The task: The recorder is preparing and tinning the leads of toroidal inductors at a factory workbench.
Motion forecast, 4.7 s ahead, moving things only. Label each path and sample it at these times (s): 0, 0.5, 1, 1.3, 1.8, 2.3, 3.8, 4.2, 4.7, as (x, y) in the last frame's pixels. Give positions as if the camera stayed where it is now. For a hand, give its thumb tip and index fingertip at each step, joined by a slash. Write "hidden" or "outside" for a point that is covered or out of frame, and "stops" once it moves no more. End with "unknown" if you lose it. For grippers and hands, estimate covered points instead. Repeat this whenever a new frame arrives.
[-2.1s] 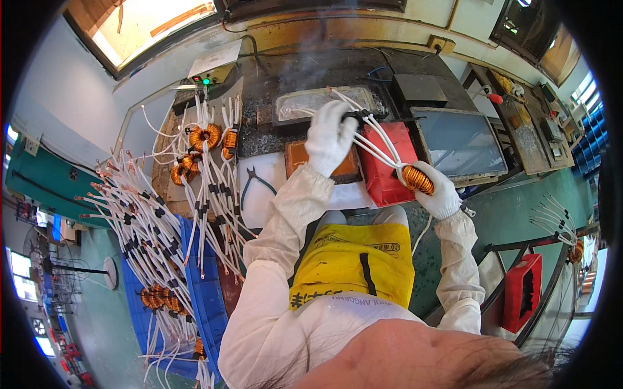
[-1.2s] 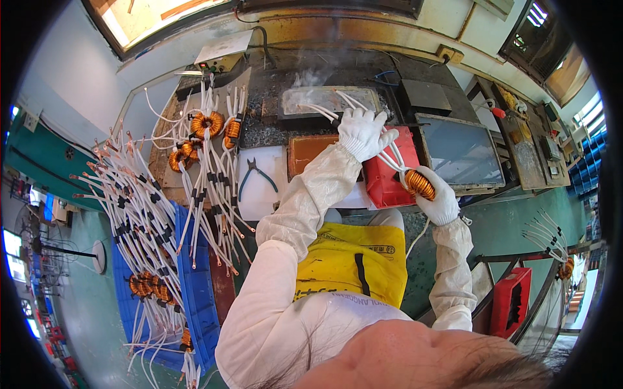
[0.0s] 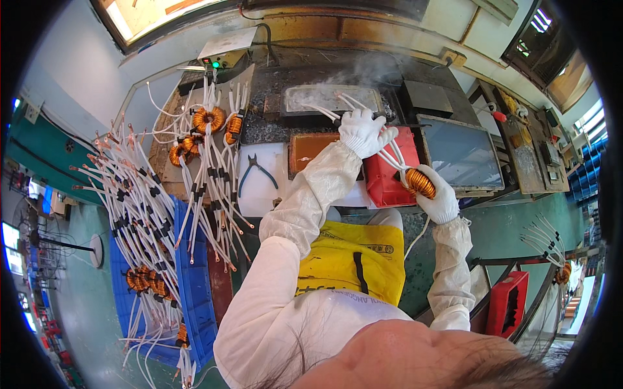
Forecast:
copper toroidal inductor with white leads: (420, 182) (419, 181) (420, 182) (419, 181) (420, 181) (419, 180) (437, 202) (434, 208) (444, 227)
left hand: (393, 135)/(380, 127) (392, 134)/(381, 127) (392, 134)/(380, 130) (391, 134)/(379, 130) (391, 133)/(380, 130) (391, 132)/(379, 127) (346, 124)/(351, 130) (367, 112)/(375, 115) (422, 121)/(425, 122)

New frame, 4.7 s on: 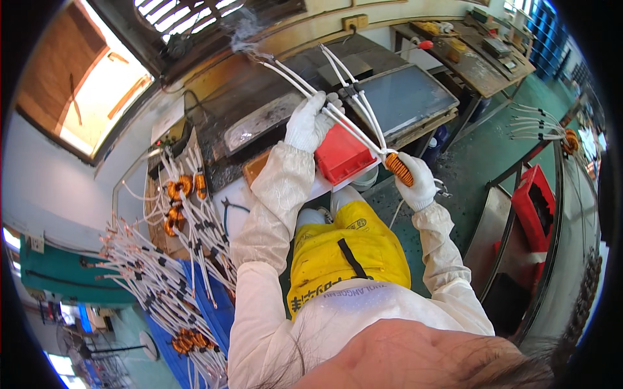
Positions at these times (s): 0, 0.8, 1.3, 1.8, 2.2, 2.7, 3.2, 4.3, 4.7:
copper toroidal inductor with white leads: (399, 169) (440, 199) (439, 203) (422, 203) stops
left hand: (319, 96)/(325, 94) (449, 133)/(449, 132) (449, 141)/(450, 142) (432, 151)/(433, 149) (426, 155)/(428, 153) (425, 164)/(426, 161) stops
right hand: (401, 178)/(402, 156) (426, 206)/(446, 197) (450, 191)/(447, 183) (439, 174)/(431, 172) (438, 176)/(429, 174) (435, 177)/(426, 178) (437, 175)/(427, 174) stops

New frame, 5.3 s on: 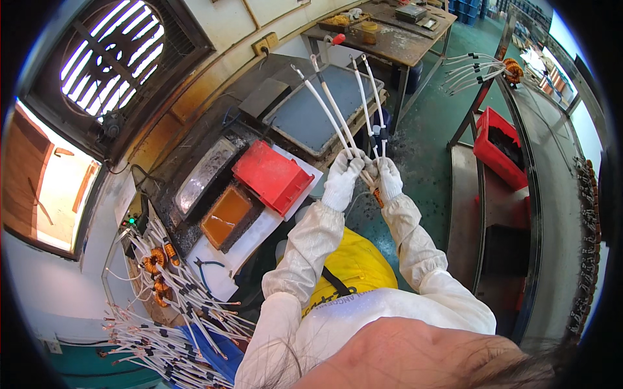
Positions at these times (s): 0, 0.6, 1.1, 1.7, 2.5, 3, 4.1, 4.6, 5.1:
copper toroidal inductor with white leads: (378, 195) (386, 196) (391, 201) (390, 199) (388, 182) (397, 149) (445, 59) (438, 8) (462, 32)
left hand: (360, 159)/(362, 155) (347, 155)/(350, 153) (347, 153)/(350, 153) (344, 149)/(348, 149) (354, 129)/(357, 128) (381, 102)/(390, 107) outside/(399, 1) outside (391, 6)/(400, 5)
right hand: (383, 160)/(374, 163) (381, 167)/(378, 172) (384, 166)/(382, 173) (382, 161)/(382, 169) (391, 142)/(386, 150) (391, 116)/(390, 118) (443, 112)/(429, 92) (478, 35)/(469, 26) (499, 53)/(493, 46)

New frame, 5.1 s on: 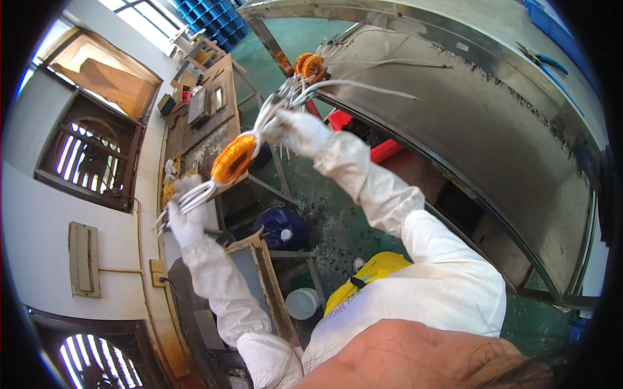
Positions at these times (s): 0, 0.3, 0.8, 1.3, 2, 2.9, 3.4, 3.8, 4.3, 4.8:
copper toroidal inductor with white leads: (234, 159) (299, 115) (341, 77) (326, 76) (336, 78) (331, 77) (320, 75) (320, 75) (320, 75) hidden
left hand: (173, 197)/(175, 190) (236, 148)/(245, 140) (298, 106)/(305, 97) (298, 121)/(304, 114) (327, 117)/(321, 120) (317, 126)/(301, 116) (339, 211)/(335, 210) (370, 289)/(366, 292) (361, 301)/(361, 300) (393, 351)/(393, 357)
right hand: (280, 110)/(268, 112) (342, 78)/(334, 82) (382, 55)/(377, 60) (344, 83)/(343, 62) (342, 97)/(340, 68) (334, 91)/(335, 66) (340, 101)/(341, 78) (358, 95)/(356, 94) (321, 128)/(320, 124) (298, 298)/(296, 300)

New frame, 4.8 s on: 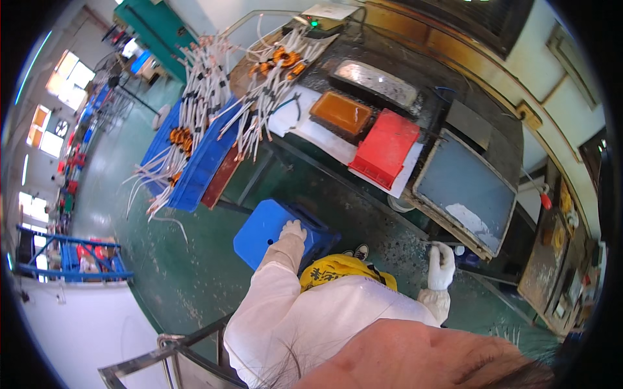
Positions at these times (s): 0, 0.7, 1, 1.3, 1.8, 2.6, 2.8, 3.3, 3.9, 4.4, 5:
copper toroidal inductor with white leads: (285, 57) (285, 57) (285, 57) (285, 57) (283, 61) (266, 53) (254, 35) (189, 23) (202, 64) (249, 101) (283, 118)
left hand: (305, 232)/(298, 224) (285, 204)/(287, 208) (282, 138)/(282, 142) (280, 89)/(278, 88) (283, 76)/(276, 75) (271, 70)/(268, 67) (257, 55)/(257, 54) (191, 46)/(204, 42) (197, 90)/(215, 85) (254, 126)/(267, 129) (281, 146)/(290, 155)
right hand: (435, 251)/(435, 246) (399, 187)/(397, 182) (395, 166)/(394, 161) (393, 165)/(393, 158) (350, 171)/(352, 163) (328, 161)/(330, 155) (334, 154)/(336, 148) (267, 21)/(260, 33) outside outside (476, 64)/(469, 52)

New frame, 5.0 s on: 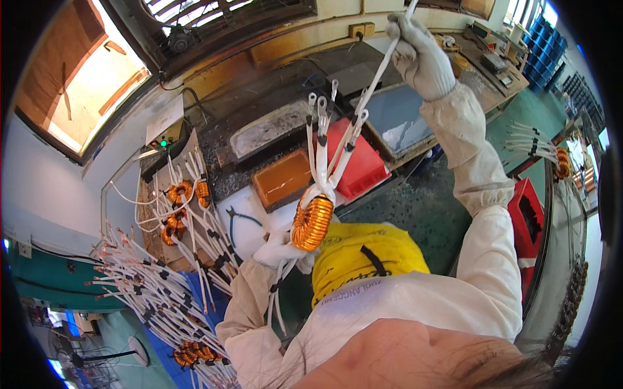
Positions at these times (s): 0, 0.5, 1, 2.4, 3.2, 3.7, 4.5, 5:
copper toroidal inductor with white leads: (311, 223) (319, 153) (329, 209) (350, 265) (344, 261) (345, 259) (337, 262) (340, 267)
teal-handled cutting pliers: (238, 220) (238, 220) (238, 220) (238, 220) (238, 220) (373, 253) (424, 237) (429, 239)
left hand: (307, 252)/(314, 249) (309, 214)/(307, 214) (316, 243)/(308, 240) (336, 282)/(330, 277) (231, 233)/(222, 233) (371, 278)/(367, 264) (381, 247)/(378, 241) (389, 259)/(385, 254)
right hand: (411, 24)/(395, 19) (395, 21)/(383, 18) (456, 104)/(445, 93) (439, 218)/(434, 215) (384, 241)/(380, 227) (360, 278)/(372, 241) (428, 251)/(430, 233) (439, 250)/(434, 232)

